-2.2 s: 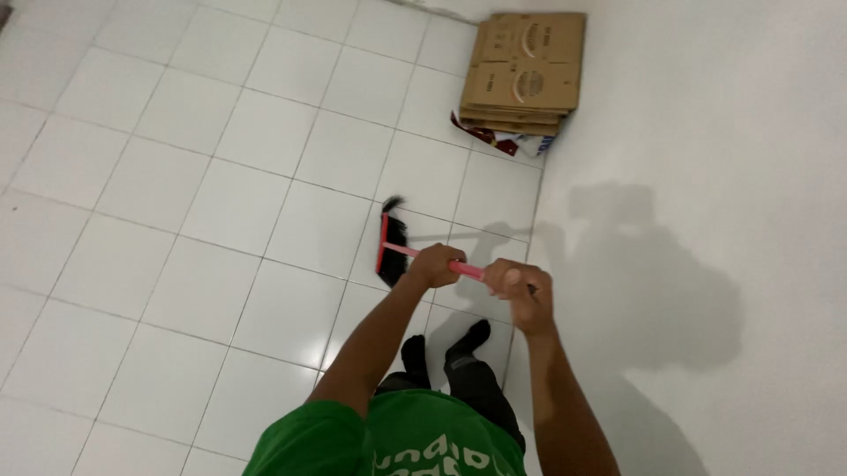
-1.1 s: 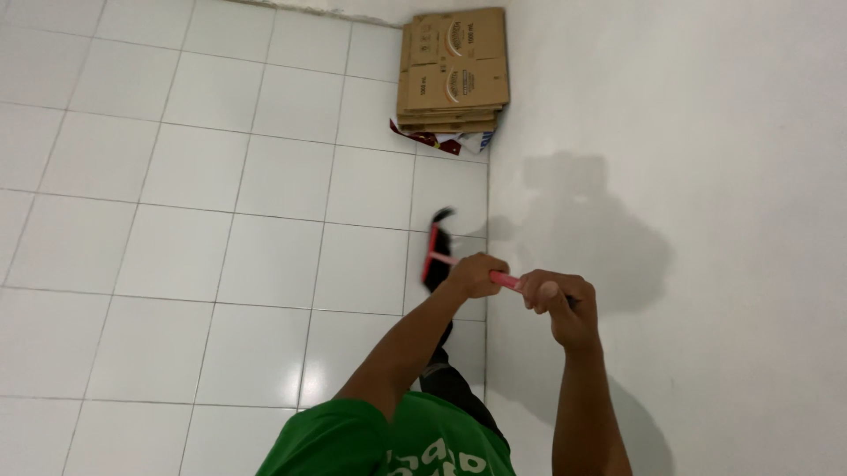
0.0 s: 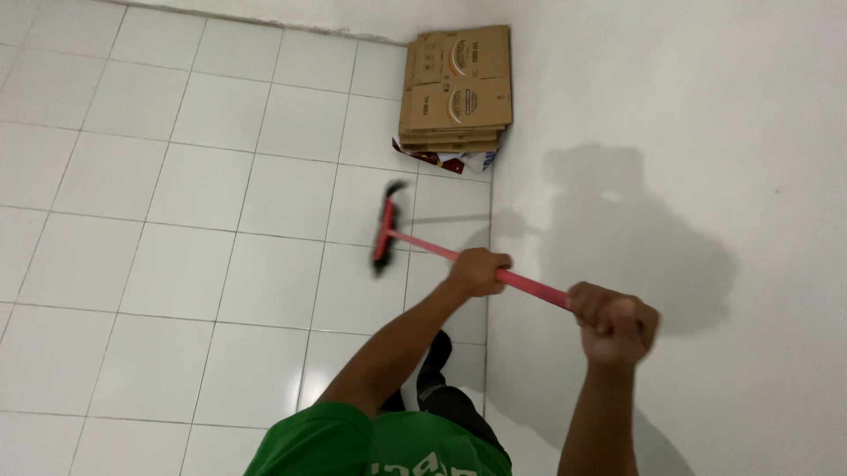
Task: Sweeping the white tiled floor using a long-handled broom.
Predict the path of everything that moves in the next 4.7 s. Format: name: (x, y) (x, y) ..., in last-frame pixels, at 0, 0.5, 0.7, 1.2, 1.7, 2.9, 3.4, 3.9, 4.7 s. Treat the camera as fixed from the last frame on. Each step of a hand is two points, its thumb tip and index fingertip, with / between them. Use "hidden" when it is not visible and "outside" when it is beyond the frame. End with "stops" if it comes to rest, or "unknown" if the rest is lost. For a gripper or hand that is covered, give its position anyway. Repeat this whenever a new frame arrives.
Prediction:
pink-handled broom with black bristles: (503, 276) (531, 224) (523, 197) (463, 187) (430, 224) (448, 151) (451, 139) (480, 124) (453, 139)
left hand: (500, 286)/(503, 273) (526, 241)/(533, 228) (519, 215)/(527, 208) (459, 199)/(464, 199) (421, 237)/(423, 229) (447, 166)/(450, 160) (440, 155)/(443, 153) (478, 141)/(480, 137) (440, 158)/(441, 158)
right hand: (630, 302)/(608, 325) (580, 214)/(573, 240) (573, 168)/(569, 198) (516, 140)/(510, 171) (494, 196)/(499, 226) (488, 99)/(492, 135) (529, 65)/(523, 107) (514, 91)/(520, 117) (515, 83)/(512, 116)

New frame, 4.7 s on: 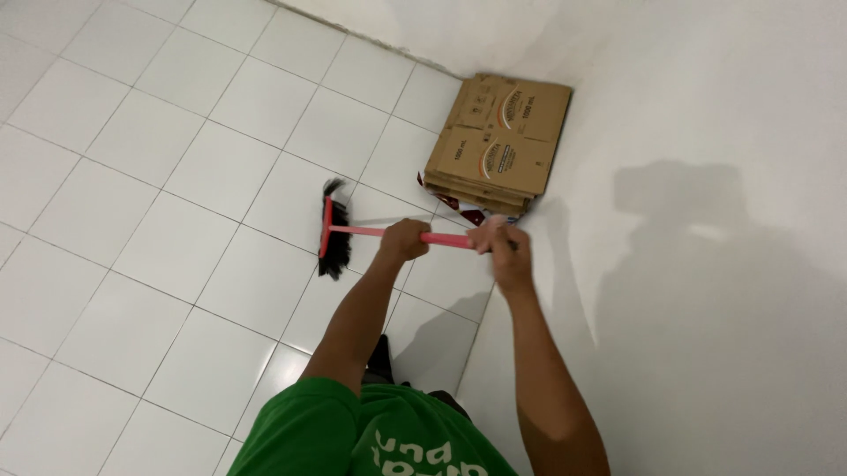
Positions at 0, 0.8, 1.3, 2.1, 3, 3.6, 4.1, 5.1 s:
pink-handled broom with black bristles: (429, 238) (433, 251) (355, 245) (368, 217) (306, 231) (288, 210) (182, 254) (194, 319)
left hand: (423, 240)/(426, 239) (442, 253)/(449, 247) (356, 251)/(366, 247) (386, 221)/(386, 213) (315, 234)/(312, 225) (309, 221)/(313, 212) (203, 247)/(202, 247) (225, 316)/(220, 312)
right hand: (494, 220)/(484, 251) (453, 247)/(454, 273) (390, 222)/(392, 254) (359, 223)/(387, 235) (341, 183)/(366, 210) (286, 155)/(320, 182) (175, 181)/(193, 201) (125, 279)/(160, 264)

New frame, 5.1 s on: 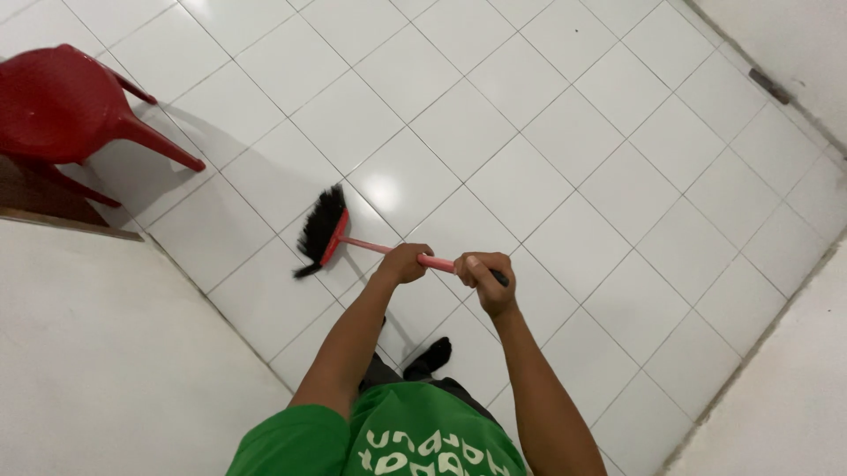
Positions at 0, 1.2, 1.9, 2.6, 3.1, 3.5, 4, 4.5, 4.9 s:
pink-handled broom with black bristles: (425, 259) (492, 195) (406, 147) (415, 155) (577, 132) (595, 117) (529, 130) (609, 141) (610, 118)
left hand: (423, 262)/(429, 256) (511, 226)/(522, 217) (412, 161)/(412, 160) (415, 176)/(419, 166) (567, 158)/(577, 141) (584, 142)/(589, 130) (510, 150)/(514, 146) (605, 167)/(608, 162) (595, 147)/(605, 137)
right hand: (472, 257)/(475, 284) (504, 222)/(528, 242) (440, 107)/(443, 133) (450, 120)/(448, 145) (615, 98)/(611, 123) (641, 85)/(644, 109) (585, 89)/(584, 112) (638, 114)/(645, 139) (643, 89)/(649, 109)

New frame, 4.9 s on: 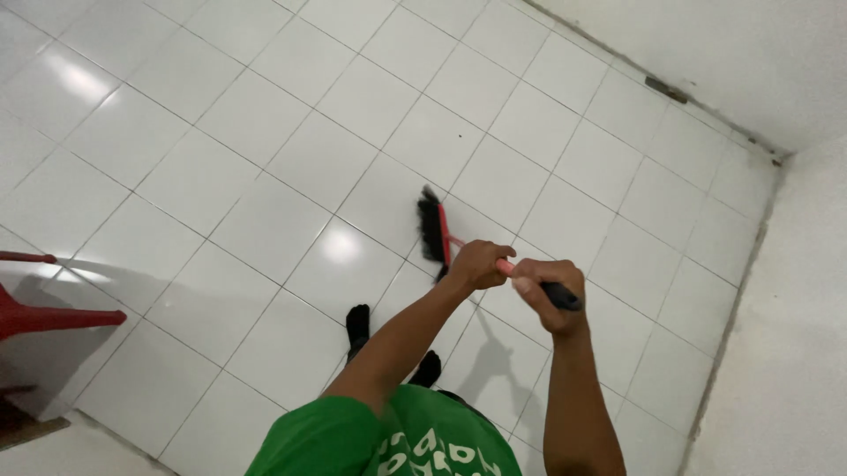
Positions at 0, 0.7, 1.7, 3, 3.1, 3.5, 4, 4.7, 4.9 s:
pink-handled broom with black bristles: (502, 266) (349, 214) (378, 192) (416, 132) (408, 119) (351, 115) (441, 93) (411, 54) (365, 51)
left hand: (502, 269)/(509, 254) (360, 227)/(367, 221) (395, 205)/(402, 203) (435, 163)/(446, 153) (422, 149)/(435, 148) (354, 140)/(361, 132) (446, 119)/(454, 113) (418, 87)/(424, 81) (372, 82)/(378, 77)
right hand: (513, 280)/(525, 296) (358, 196)/(362, 220) (410, 162)/(418, 192) (407, 102)/(414, 117) (423, 76)/(426, 94) (364, 75)/(365, 94) (451, 52)/(454, 77) outside/(447, 24) outside/(391, 19)

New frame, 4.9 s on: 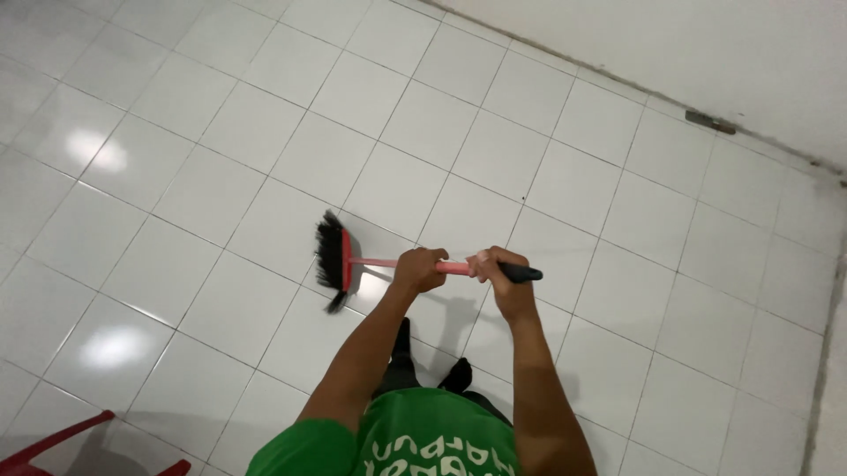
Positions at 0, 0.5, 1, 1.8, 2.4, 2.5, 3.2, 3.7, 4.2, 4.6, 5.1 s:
pink-handled broom with black bristles: (442, 267) (497, 249) (491, 228) (448, 218) (436, 165) (416, 159) (420, 177) (507, 158) (540, 118) (493, 104) (453, 106)
left hand: (441, 268)/(445, 258) (497, 256)/(507, 239) (501, 242)/(520, 216) (455, 231)/(468, 212) (484, 199)/(492, 185) (479, 198)/(486, 184) (424, 192)/(428, 190) (501, 174)/(506, 176) (559, 160)/(561, 162) (492, 130)/(493, 129) (451, 134)/(454, 133)
right hand: (484, 252)/(488, 277) (515, 243)/(511, 265) (495, 231)/(506, 253) (463, 199)/(464, 225) (415, 175)/(428, 188) (421, 156)/(430, 176) (433, 150)/(442, 174) (533, 129)/(537, 154) (539, 123)/(564, 137) (527, 53)/(541, 82) (478, 63)/(477, 86)

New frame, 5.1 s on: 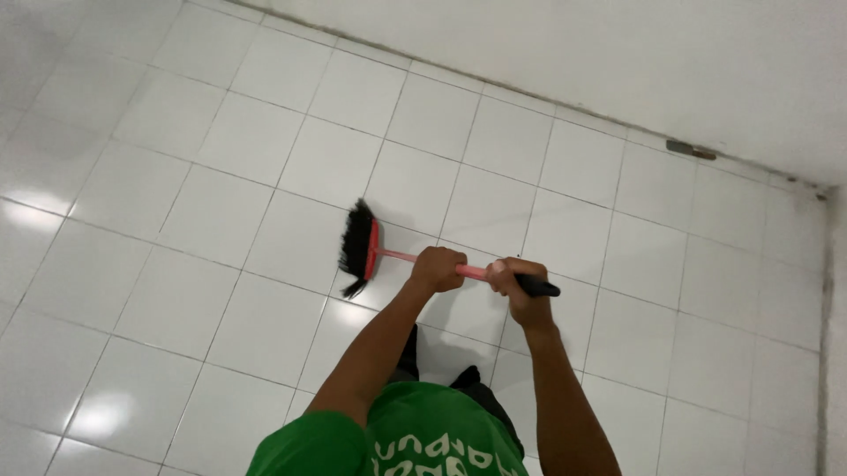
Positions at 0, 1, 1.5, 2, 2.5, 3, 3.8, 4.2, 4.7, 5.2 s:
pink-handled broom with black bristles: (462, 270) (492, 249) (484, 238) (486, 204) (450, 198) (471, 166) (537, 132) (546, 103) (525, 76) (488, 90)
left hand: (455, 275)/(458, 271) (491, 250)/(488, 249) (485, 246)/(491, 243) (515, 242)/(528, 231) (451, 208)/(459, 193) (463, 182)/(474, 166) (530, 152)/(542, 143) (553, 145)/(566, 132) (519, 105)/(537, 89) (485, 117)/(494, 109)
right hand: (496, 262)/(498, 286) (552, 233)/(554, 267) (512, 227)/(510, 251) (484, 248)/(511, 262) (474, 191)/(470, 204) (495, 144)/(500, 165) (564, 102)/(564, 120) (544, 95)/(564, 113) (561, 33)/(562, 60) (520, 49)/(517, 73)

